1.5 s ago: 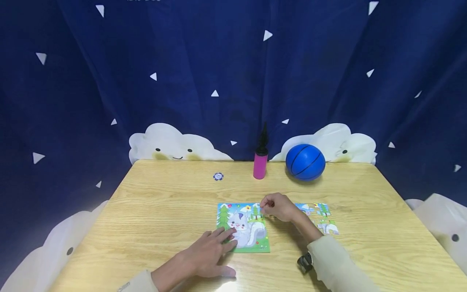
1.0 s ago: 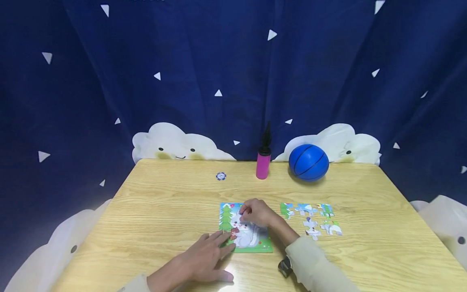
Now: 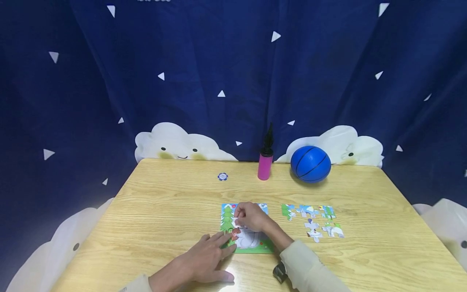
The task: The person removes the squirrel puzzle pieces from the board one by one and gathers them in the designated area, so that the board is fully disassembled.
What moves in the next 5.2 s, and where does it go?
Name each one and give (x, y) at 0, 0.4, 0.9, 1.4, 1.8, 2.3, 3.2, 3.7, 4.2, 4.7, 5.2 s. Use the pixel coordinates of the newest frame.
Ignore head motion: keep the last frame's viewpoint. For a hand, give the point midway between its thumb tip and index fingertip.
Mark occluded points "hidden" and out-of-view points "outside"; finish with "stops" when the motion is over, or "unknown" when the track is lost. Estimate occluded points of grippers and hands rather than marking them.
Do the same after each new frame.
puzzle piece with tree branches and squirrel cheek: (231, 225) (232, 224) (261, 217) (287, 221) (293, 228) stops
corner puzzle piece with grass and white tail: (261, 244) (261, 244) (261, 244) (261, 244) (261, 244) (261, 244) (261, 244) (263, 242) (262, 241) (272, 238) (308, 238)
right hand: (238, 220) (240, 218) (266, 212) (291, 215) (298, 222) (295, 220) (264, 232) (262, 232) (264, 229) (275, 225) (309, 224)

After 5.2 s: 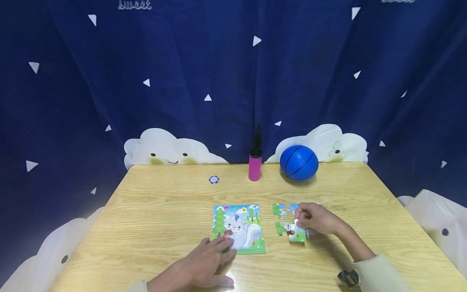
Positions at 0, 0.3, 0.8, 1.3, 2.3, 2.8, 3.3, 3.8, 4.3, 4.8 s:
corner puzzle piece with grass and white tail: (297, 234) (311, 237) (329, 244) stops
puzzle piece with white squirrel body: (240, 243) (240, 243) (240, 243) (240, 243) (240, 243) (240, 243) (238, 242) (243, 237) (268, 232) (291, 237)
right hand: (298, 221) (312, 224) (327, 231) (330, 234) (261, 222) (246, 235) (245, 236) (250, 230) (273, 223) (297, 228)

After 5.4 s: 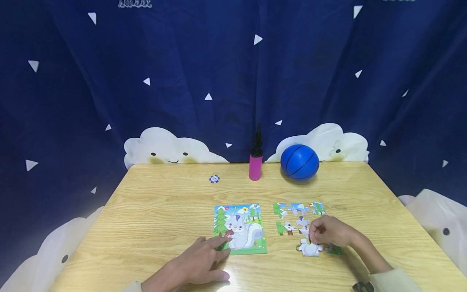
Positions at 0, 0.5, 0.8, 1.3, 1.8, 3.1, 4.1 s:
corner puzzle piece with tree trunk and acorn: hidden hidden hidden (225, 239) (223, 241) (238, 235) (287, 243)
left hand: (232, 263) (232, 262) (233, 262) (227, 261) (221, 267) stops
right hand: (313, 239) (310, 233) (292, 227) (257, 226) (233, 233) (240, 226) (288, 230)

